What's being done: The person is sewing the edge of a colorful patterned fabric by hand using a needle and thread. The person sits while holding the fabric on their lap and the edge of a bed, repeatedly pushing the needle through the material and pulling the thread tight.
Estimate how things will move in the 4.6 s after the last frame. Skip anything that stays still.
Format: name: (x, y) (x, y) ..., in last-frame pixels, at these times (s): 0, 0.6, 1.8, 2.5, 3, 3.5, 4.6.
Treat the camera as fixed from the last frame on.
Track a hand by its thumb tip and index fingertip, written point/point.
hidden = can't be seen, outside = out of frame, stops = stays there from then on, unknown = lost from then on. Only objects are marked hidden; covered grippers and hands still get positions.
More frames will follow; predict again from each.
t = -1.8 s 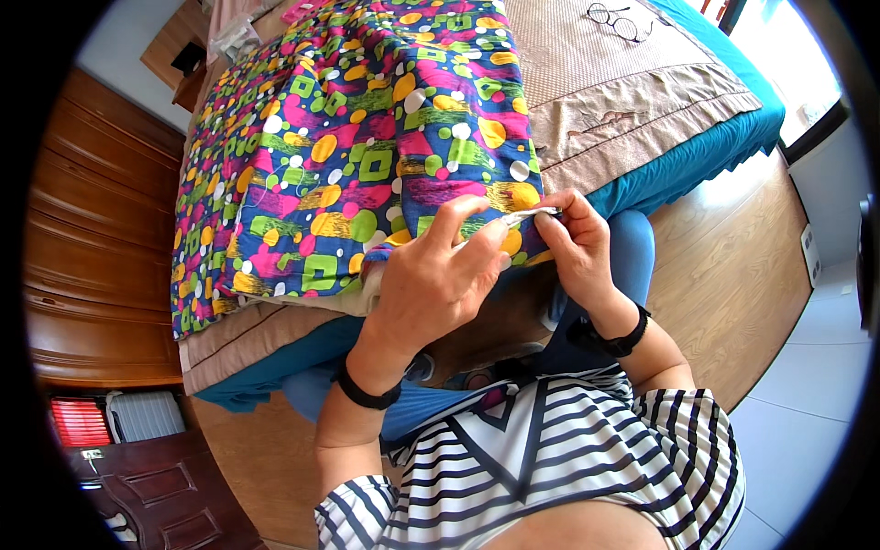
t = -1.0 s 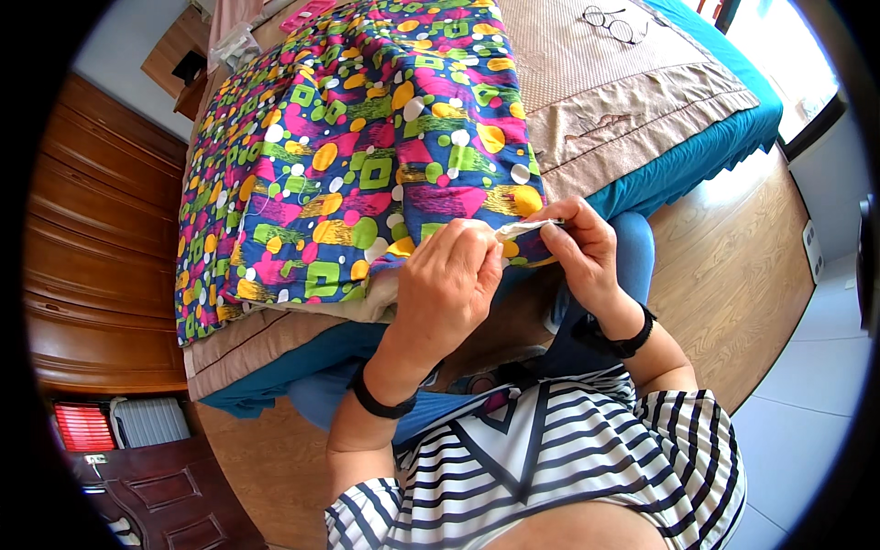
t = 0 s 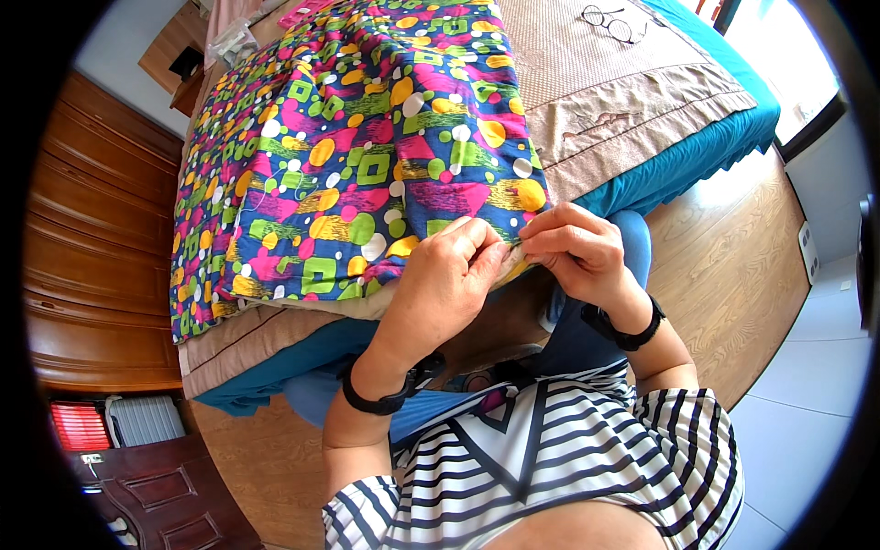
left hand: (500, 247)/(491, 251) (502, 251)/(493, 252) (502, 247)/(495, 244) (521, 247)/(520, 225) (525, 238)/(520, 236) (525, 252)/(528, 249) (530, 249)/(530, 231)
right hand: (527, 253)/(527, 248) (531, 251)/(534, 249) (556, 231)/(565, 210) (561, 205)/(561, 203) (558, 215)/(558, 210) stops

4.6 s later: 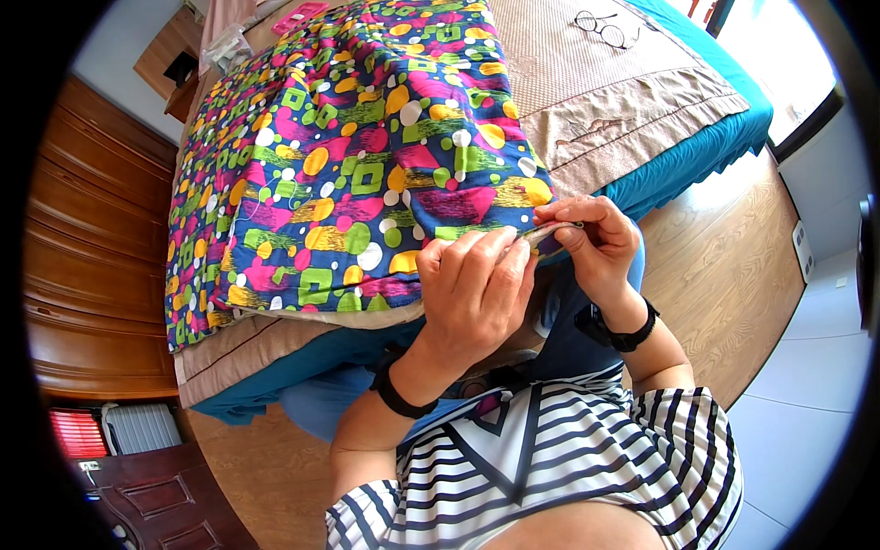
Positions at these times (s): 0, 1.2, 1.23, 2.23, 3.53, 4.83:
left hand: (523, 258)/(523, 241) (517, 254)/(514, 249) (517, 254)/(515, 250) (501, 249)/(502, 245) (526, 271)/(509, 242) (523, 271)/(521, 246)
right hand: (551, 228)/(556, 216) (554, 227)/(556, 218) (553, 226)/(555, 217) (533, 226)/(545, 215) (528, 256)/(529, 235) (533, 256)/(540, 249)

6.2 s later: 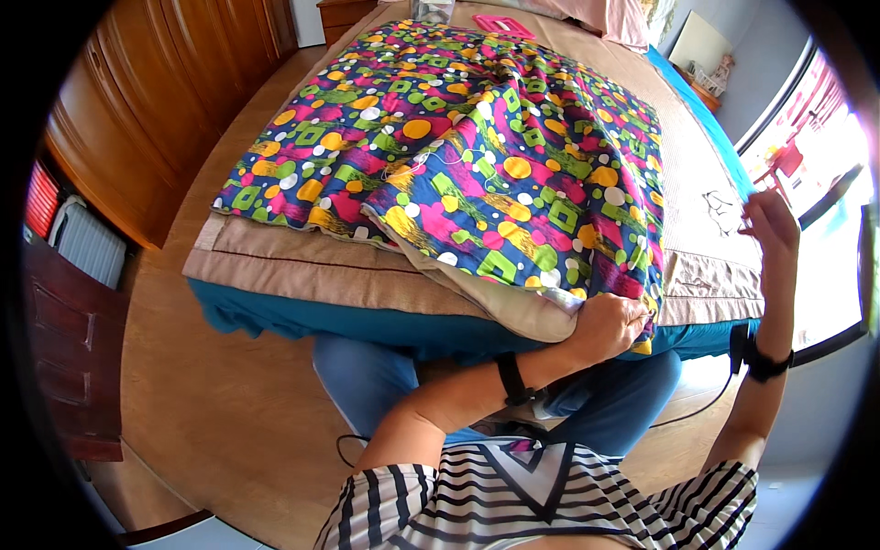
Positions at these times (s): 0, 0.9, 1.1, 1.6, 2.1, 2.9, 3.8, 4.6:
colorful patterned fabric quilt: (474, 158) (445, 148) (455, 152) (467, 163) (528, 174) (561, 182) (610, 209) (606, 207)
needle with white thread: (443, 154) (441, 157) (502, 148) (636, 177) (687, 260) (665, 251) (656, 348) (656, 345)
left hand: (648, 320)/(644, 317) (655, 340)/(651, 338) (651, 342)/(647, 340) (642, 333)/(638, 332) (629, 327)/(628, 323) (625, 327)/(626, 320) (640, 344)/(656, 335) (640, 350)/(659, 342)
right hand: (751, 209)/(746, 201) (448, 155)/(446, 154) (501, 122)/(503, 131) (642, 150)/(643, 159) (693, 246)/(693, 251) (671, 257)/(671, 257) (661, 364)/(668, 351) (658, 361)/(664, 346)

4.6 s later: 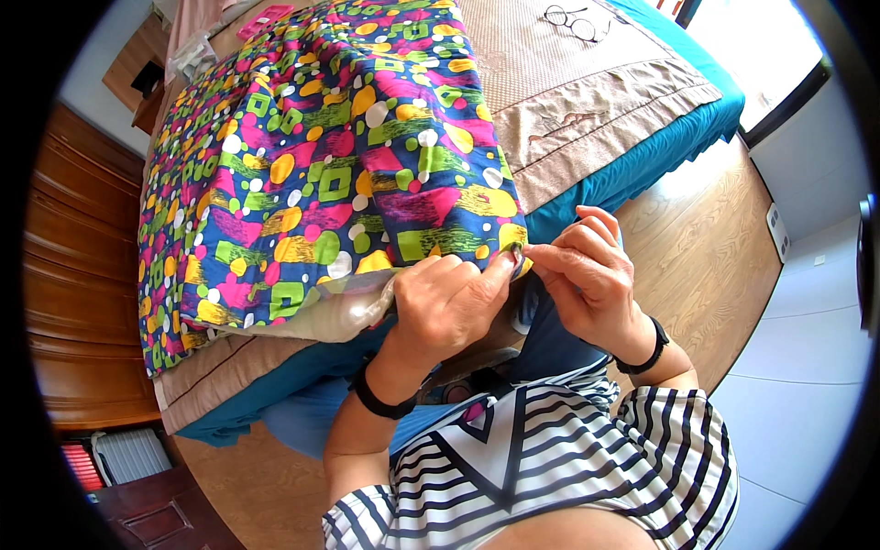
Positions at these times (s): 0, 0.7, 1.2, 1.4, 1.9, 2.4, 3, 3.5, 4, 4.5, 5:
needle with white thread: (523, 252) (525, 252) (528, 267) (537, 258) (522, 240) (515, 216) (609, 244) (727, 237) (518, 228) (524, 234) (514, 228)
left hand: (501, 272)/(510, 256) (500, 283)/(518, 263) (509, 275)/(507, 261) (508, 261)/(507, 260) (505, 233)/(504, 242) (500, 221)/(501, 228) (487, 223)/(489, 233) (490, 222)/(494, 230) (501, 244)/(499, 235) (489, 232)/(486, 235) (488, 231)/(487, 235)
right hand: (541, 268)/(526, 253) (541, 261)/(528, 245) (548, 265)/(533, 259) (537, 261)/(534, 253) (518, 248)/(518, 238) (525, 222)/(524, 210) (739, 242)/(721, 240) (849, 265)/(843, 257) (509, 236)/(509, 222) (546, 203)/(543, 191) (532, 240)/(523, 237)

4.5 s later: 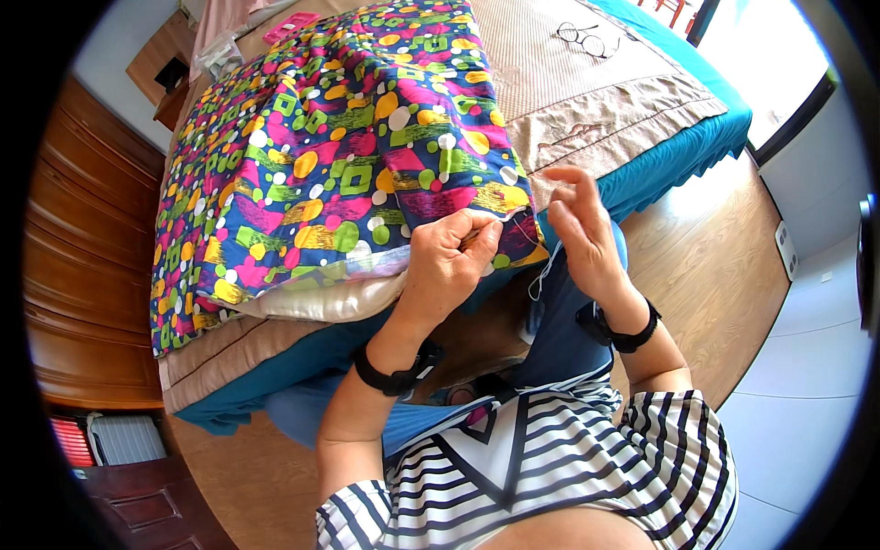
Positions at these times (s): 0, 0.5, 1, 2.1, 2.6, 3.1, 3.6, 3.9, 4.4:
needle with white thread: (529, 230) (520, 224) (517, 220) (523, 247) (530, 250) (529, 238) (518, 231) (513, 226) (509, 230)
left hand: (497, 227)/(494, 231) (496, 226)/(495, 230) (501, 231)/(497, 231) (511, 262)/(511, 250) (507, 259)/(504, 248) (501, 236)/(506, 241) (501, 233)/(505, 236) (500, 231)/(502, 232) (496, 225)/(497, 230)
right hand: (550, 202)/(547, 191) (536, 235)/(528, 231) (534, 232)/(521, 218) (533, 243)/(524, 236) (539, 246)/(534, 238) (524, 241)/(519, 234) (510, 232)/(509, 221) (513, 226)/(514, 215) (527, 229)/(533, 231)

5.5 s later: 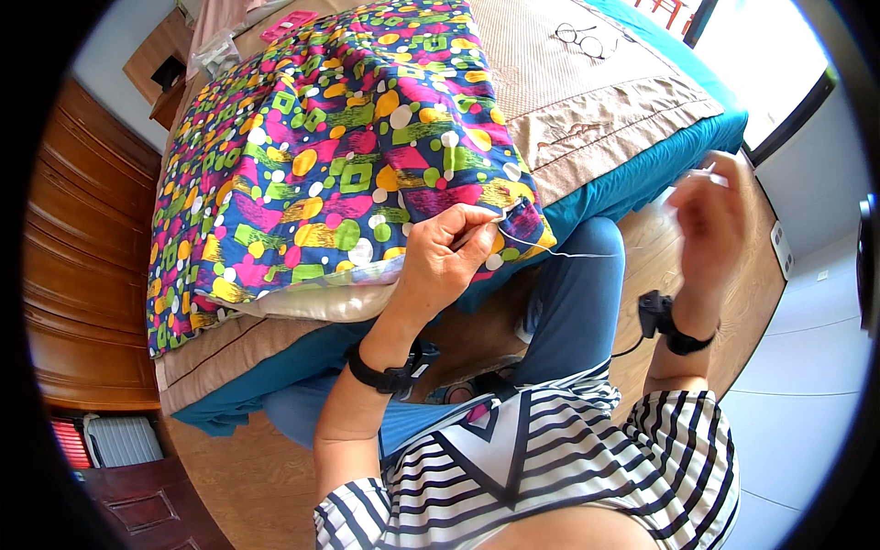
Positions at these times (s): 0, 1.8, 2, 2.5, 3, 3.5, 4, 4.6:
needle with white thread: (605, 253) (554, 268) (554, 266) (555, 265) (557, 260) (550, 262) (550, 267) hidden
left hand: (493, 228)/(497, 223) (494, 275)/(496, 265) (492, 275)/(501, 266) (495, 289)/(516, 277) (499, 290)/(515, 268) (494, 263)/(487, 269) (498, 261)/(502, 248) (497, 271)/(507, 264)
right hand: (711, 184)/(696, 166) (554, 262)/(558, 237) (556, 254)/(558, 235) (554, 255)/(558, 237) (557, 242)/(563, 230) (553, 242)/(562, 238) (548, 278)/(568, 252) (531, 284)/(544, 241)

